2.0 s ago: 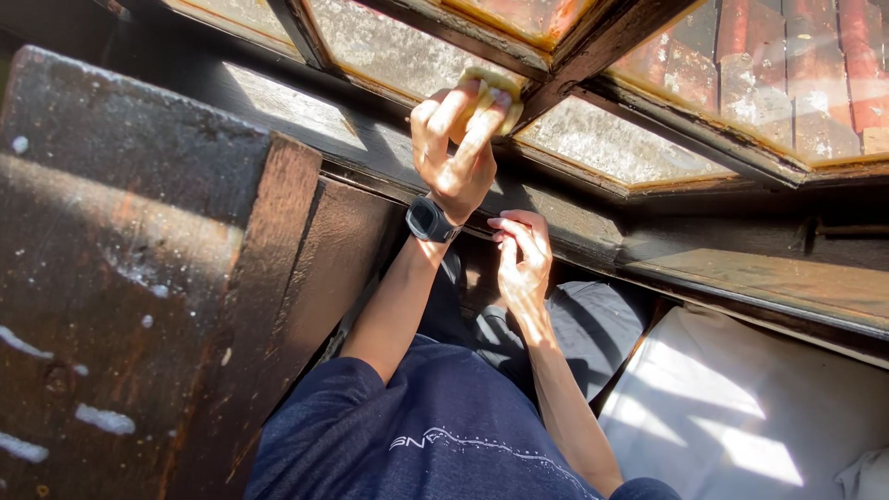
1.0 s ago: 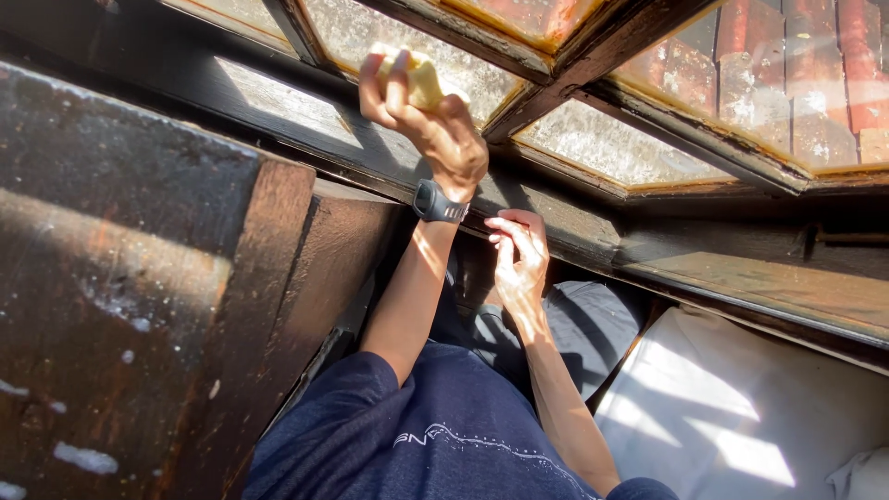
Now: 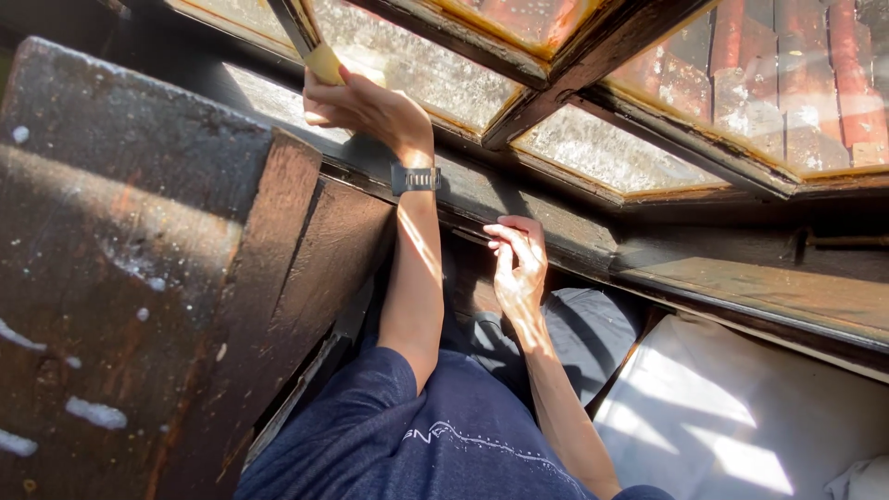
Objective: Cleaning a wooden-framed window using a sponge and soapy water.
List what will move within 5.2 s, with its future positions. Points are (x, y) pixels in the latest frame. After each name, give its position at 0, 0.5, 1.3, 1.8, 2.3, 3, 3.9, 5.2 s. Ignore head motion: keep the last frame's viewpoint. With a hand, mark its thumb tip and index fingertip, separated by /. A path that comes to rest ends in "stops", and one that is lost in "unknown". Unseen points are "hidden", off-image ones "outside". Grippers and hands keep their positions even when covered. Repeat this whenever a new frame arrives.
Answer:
yellow sponge: (325, 65) (351, 41) (379, 44) (322, 56) (395, 67) (493, 101) (491, 112) (444, 369)
left hand: (346, 71)/(318, 64) (361, 27)/(331, 35) (409, 44)/(371, 45) (327, 51)/(316, 54) (414, 82)/(389, 60) (501, 115)/(463, 100) (464, 137)/(500, 110) (455, 376)/(403, 368)
right hand: (506, 236)/(488, 228) (509, 234)/(490, 227) (509, 235)/(491, 226) (508, 234)/(489, 227) (510, 235)/(491, 231) (514, 240)/(498, 232) (514, 244)/(494, 237) (432, 427)/(507, 247)

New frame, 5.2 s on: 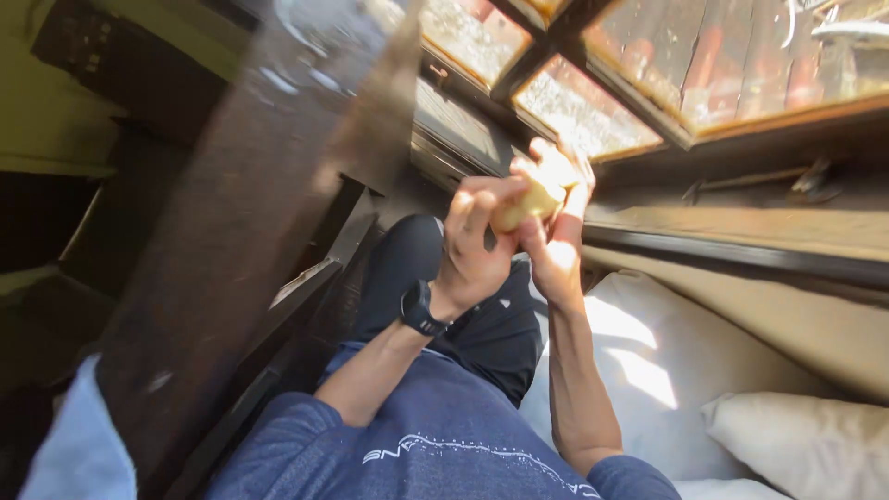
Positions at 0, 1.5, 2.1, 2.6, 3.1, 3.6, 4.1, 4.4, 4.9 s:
yellow sponge: (531, 199) hidden outside outside outside outside outside hidden outside
left hand: (527, 213)/(517, 188) outside outside outside outside outside outside unknown

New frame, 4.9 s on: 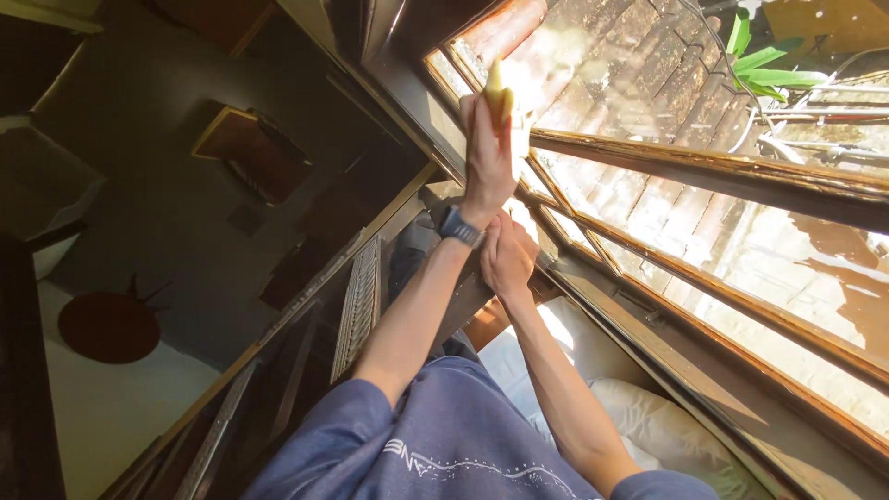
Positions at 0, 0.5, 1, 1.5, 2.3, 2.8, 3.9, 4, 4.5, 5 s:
yellow sponge: (499, 94) (530, 90) (555, 104) (536, 82) (470, 59) (482, 57) (475, 196) (482, 189) (461, 80) (492, 47)
left hand: (506, 121)/(506, 90) (541, 116)/(534, 91) (559, 109)/(531, 78) (551, 84)/(517, 70) (481, 70)/(480, 59) (495, 79)/(477, 50) (473, 190)/(480, 179) (473, 189)/(478, 170) (436, 106)/(425, 50) (504, 49)/(486, 31)
right hand: (497, 226)/(494, 228) (492, 218)/(491, 219) (489, 218)/(490, 222) (484, 217)/(487, 221) (484, 214)/(483, 214) (483, 221)/(485, 215) (492, 191)/(485, 210) (492, 198)/(487, 220) (477, 217)/(485, 218) (477, 218)/(483, 226)

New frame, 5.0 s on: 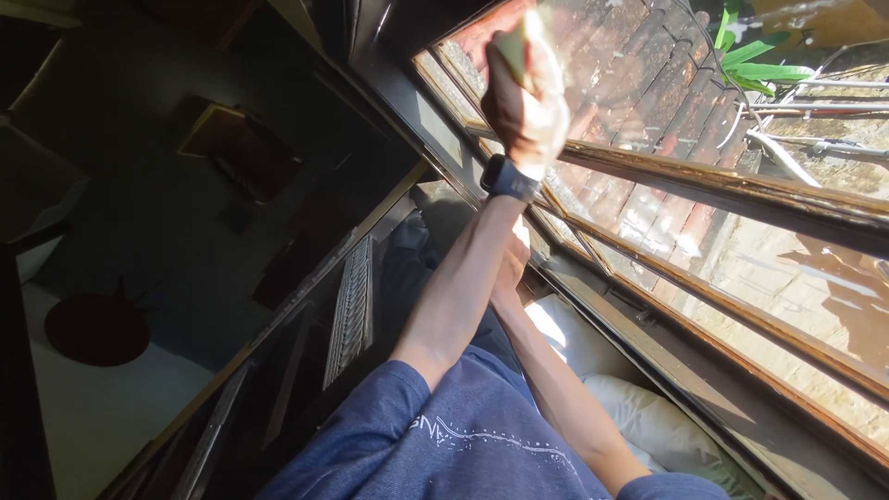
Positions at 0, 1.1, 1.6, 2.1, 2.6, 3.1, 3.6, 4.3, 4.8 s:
yellow sponge: (515, 50) (515, 32) (447, 57) (463, 62) (461, 51) (459, 52) (434, 52) (482, 79) (489, 73)
left hand: (529, 52)/(509, 32) (517, 42)/(500, 32) (456, 55)/(467, 51) (470, 81)/(441, 57) (457, 30)/(475, 47) (464, 63)/(450, 54) (447, 49)/(433, 46) (478, 92)/(472, 79) (485, 98)/(475, 67)
right hand: (491, 221)/(495, 229) (488, 228)/(490, 244) (479, 233)/(483, 235) (478, 219)/(479, 217) (468, 223)/(476, 222) (465, 230)/(478, 219) (480, 211)/(472, 207) (482, 218)/(480, 215) (484, 212)/(483, 204)

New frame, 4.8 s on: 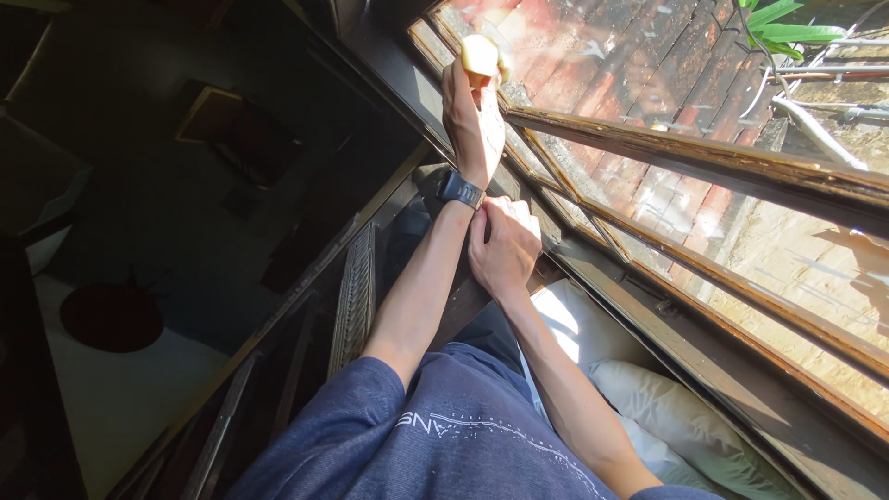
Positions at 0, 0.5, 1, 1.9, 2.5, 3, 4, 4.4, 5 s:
yellow sponge: (482, 58) (479, 59) (481, 59) (493, 89) (509, 82) (471, 58) (440, 88) (412, 138) (432, 89)
left hand: (479, 86)/(467, 52) (480, 79)/(473, 73) (468, 83)/(465, 83) (473, 89)/(467, 105) (493, 90)/(491, 97) (464, 68)/(458, 72) (435, 80)/(432, 76) (390, 123)/(400, 119) (416, 85)/(405, 73)
right hand: (481, 212)/(480, 202) (479, 212)/(481, 204) (480, 214)/(478, 204) (474, 214)/(474, 203) (458, 224)/(471, 204) (471, 210)/(467, 205) (474, 217)/(465, 215) (480, 221)/(466, 219) (506, 235)/(495, 230)

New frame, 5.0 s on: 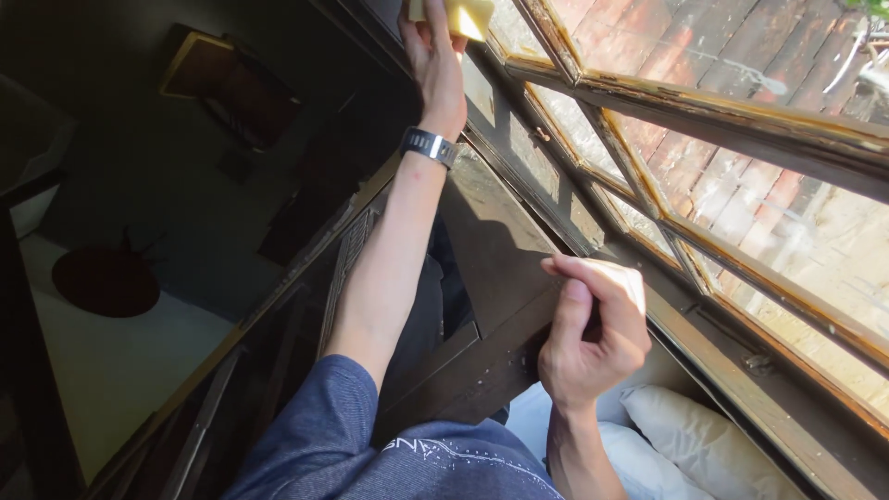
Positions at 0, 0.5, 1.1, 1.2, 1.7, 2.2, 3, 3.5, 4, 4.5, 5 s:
yellow sponge: (458, 15) outside (453, 6) (462, 2) outside outside outside (478, 17) (522, 62) (522, 62) (505, 45)
left hand: (432, 7)/outside (473, 13)/outside (456, 6)/outside (462, 6)/outside outside (463, 3)/(462, 2) (455, 7)/outside (477, 20)/(474, 2) (498, 51)/(511, 40) (496, 37)/(506, 52) (505, 55)/(491, 36)
right hand: (583, 277)/(561, 264) (631, 327)/(611, 312) (628, 312)/(607, 300) (632, 312)/(612, 301) (635, 317)/(615, 304) (634, 317)/(613, 303) (639, 320)/(617, 306) (635, 313)/(616, 299) (638, 314)/(617, 299) (634, 316)/(613, 300) (643, 315)/(619, 299)

